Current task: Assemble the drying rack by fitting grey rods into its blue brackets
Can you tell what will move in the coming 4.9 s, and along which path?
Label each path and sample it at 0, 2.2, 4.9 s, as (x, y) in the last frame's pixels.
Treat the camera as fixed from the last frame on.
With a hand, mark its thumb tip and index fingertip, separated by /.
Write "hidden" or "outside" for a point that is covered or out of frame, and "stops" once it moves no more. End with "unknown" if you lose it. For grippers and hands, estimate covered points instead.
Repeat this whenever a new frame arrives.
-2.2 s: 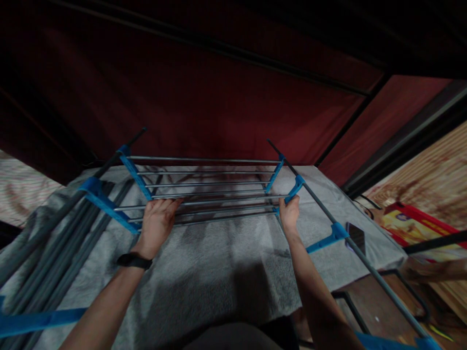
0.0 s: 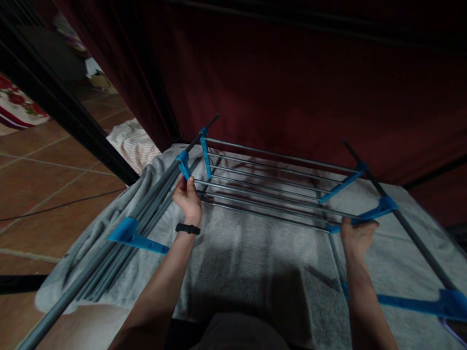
left hand: (191, 177)/(189, 174) (241, 212)/(245, 210) unknown

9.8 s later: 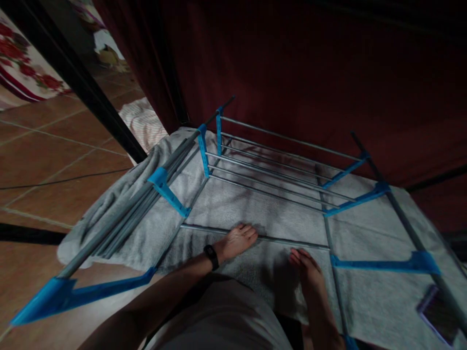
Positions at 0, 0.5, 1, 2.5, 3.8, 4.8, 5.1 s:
grey metal rod: (255, 236) (259, 235) (266, 232) (260, 219) (249, 215) (257, 219) (259, 219)
left hand: (252, 239)/(253, 240) (252, 240)/(259, 238) (238, 235)/(247, 230) (218, 202)/(201, 194) (199, 192)/(201, 194) (222, 202)/(223, 203) (230, 205)/(226, 208)
right hand: (300, 255)/(300, 253) (304, 243)/(302, 242) (314, 239)/(313, 236) (313, 237)/(311, 237) (327, 242)/(317, 235) (316, 239)/(316, 237) (314, 240)/(316, 236)

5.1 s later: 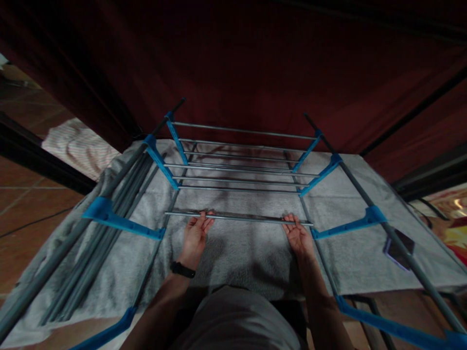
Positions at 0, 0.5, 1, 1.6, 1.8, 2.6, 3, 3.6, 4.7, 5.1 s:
grey metal rod: (239, 219) (238, 219) (236, 216) (235, 206) (234, 203) (202, 173) (192, 154) (223, 141) (236, 229) (235, 232)
left hand: (206, 213)/(203, 218) (205, 212)/(203, 221) (215, 211)/(212, 213) (243, 207)/(240, 205) (247, 206)/(245, 202) (243, 194)/(236, 182) (251, 203)/(246, 189) (237, 197)/(235, 186) (227, 235)/(232, 231) (225, 239)/(231, 235)
right hand: (295, 222)/(296, 218) (294, 221)/(295, 218) (294, 220)/(294, 219) (296, 220)/(296, 219) (295, 220)/(295, 218) (285, 225)/(283, 221) (270, 228)/(266, 223) (268, 230)/(264, 225) (282, 222)/(277, 220) (288, 222)/(282, 216)

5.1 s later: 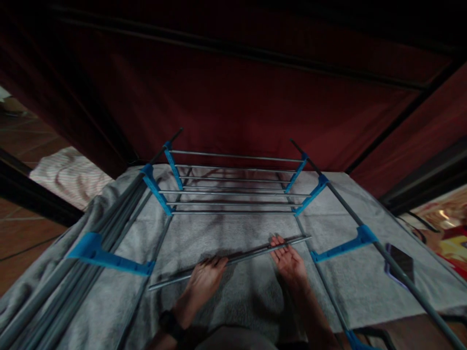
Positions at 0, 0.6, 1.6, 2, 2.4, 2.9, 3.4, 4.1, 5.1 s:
grey metal rod: (232, 261) (234, 248) (233, 242) (233, 241) (233, 241) (234, 240) (234, 240) (234, 242) (235, 245)
left hand: (221, 269)/(228, 264) (202, 253)/(209, 248) (184, 244)/(188, 241) (180, 242)/(184, 236) (179, 242)/(184, 235) (179, 240)/(183, 234) (180, 241)/(184, 235) (195, 245)/(200, 241) (203, 248)/(211, 243)
right hand: (286, 245)/(280, 239) (289, 242)/(289, 239) (294, 243)/(293, 240) stops

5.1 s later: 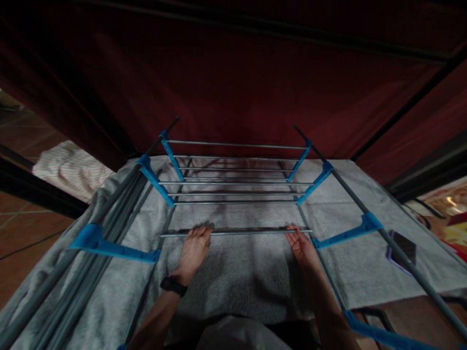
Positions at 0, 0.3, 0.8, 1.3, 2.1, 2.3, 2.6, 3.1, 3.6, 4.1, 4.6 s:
left hand: (206, 237)/(214, 232) (214, 238)/(218, 235) (218, 242)/(221, 238) (213, 239)/(218, 235) (214, 238)/(219, 233) (215, 238)/(219, 234) (215, 237)/(220, 234) (215, 237)/(219, 233) (215, 236)/(218, 232) (205, 230)/(207, 227) (204, 229)/(204, 225)

